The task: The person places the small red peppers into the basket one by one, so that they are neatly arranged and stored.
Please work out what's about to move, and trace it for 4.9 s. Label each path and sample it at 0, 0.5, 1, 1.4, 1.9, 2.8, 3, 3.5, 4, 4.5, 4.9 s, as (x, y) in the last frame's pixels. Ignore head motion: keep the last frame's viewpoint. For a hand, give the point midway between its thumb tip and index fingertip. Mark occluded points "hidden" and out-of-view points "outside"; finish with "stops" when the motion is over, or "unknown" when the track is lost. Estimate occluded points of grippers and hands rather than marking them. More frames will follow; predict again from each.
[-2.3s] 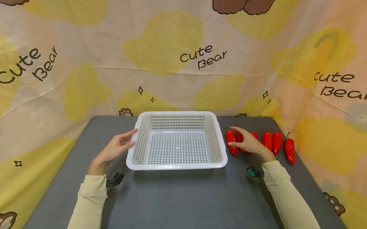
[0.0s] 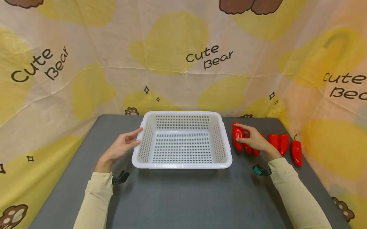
small red pepper: (237, 137) (237, 135) (236, 130) (233, 127) (225, 125) (209, 124) (207, 123) (199, 124) (191, 125) (185, 126) (179, 128)
right hand: (234, 132) (234, 130) (233, 126) (229, 123) (222, 121) (205, 120) (203, 120) (194, 121) (186, 122) (180, 124) (173, 126)

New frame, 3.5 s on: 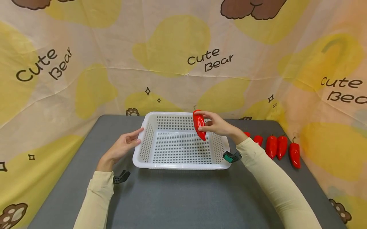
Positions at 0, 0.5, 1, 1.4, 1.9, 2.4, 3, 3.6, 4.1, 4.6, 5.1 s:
small red pepper: (199, 125) (191, 126) (185, 127) (179, 129) (173, 133) (168, 136) (164, 139) (160, 144) (157, 147) stops
right hand: (195, 122) (186, 123) (180, 125) (174, 127) (168, 132) (163, 134) (159, 137) (155, 141) (154, 144) (153, 143) (156, 141)

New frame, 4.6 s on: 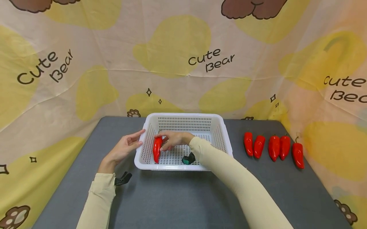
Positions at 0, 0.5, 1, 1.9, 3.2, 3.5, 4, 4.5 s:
right hand: (154, 145) (158, 142) (163, 138) (174, 131) (199, 124) (209, 123) (224, 120) (236, 122)

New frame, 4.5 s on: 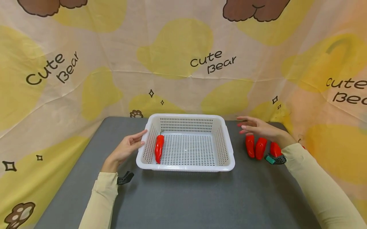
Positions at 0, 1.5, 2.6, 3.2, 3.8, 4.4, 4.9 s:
small red pepper: (250, 146) (250, 146) (246, 145) (247, 143) (246, 139) (246, 133) (241, 128)
right hand: (238, 124) (248, 135) (240, 144) (242, 143) (242, 135) (241, 129) (237, 123)

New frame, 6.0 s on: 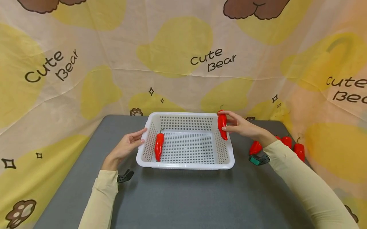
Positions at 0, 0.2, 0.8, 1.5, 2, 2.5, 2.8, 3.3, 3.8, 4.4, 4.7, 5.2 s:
small red pepper: (222, 125) (218, 126) (211, 128) (201, 127) (192, 130) (184, 130) (179, 133) (174, 138) (171, 142) (167, 147) stops
right hand: (218, 122) (214, 124) (207, 125) (197, 124) (188, 127) (179, 127) (174, 130) (170, 135) (166, 139) (163, 144) stops

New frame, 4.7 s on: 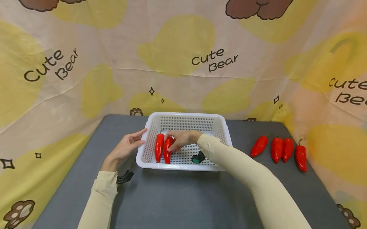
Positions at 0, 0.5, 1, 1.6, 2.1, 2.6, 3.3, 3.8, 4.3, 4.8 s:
right hand: (164, 147) (162, 146) (162, 145) (162, 142) (164, 139) (172, 131) (193, 125) (215, 123) (234, 123) (249, 122)

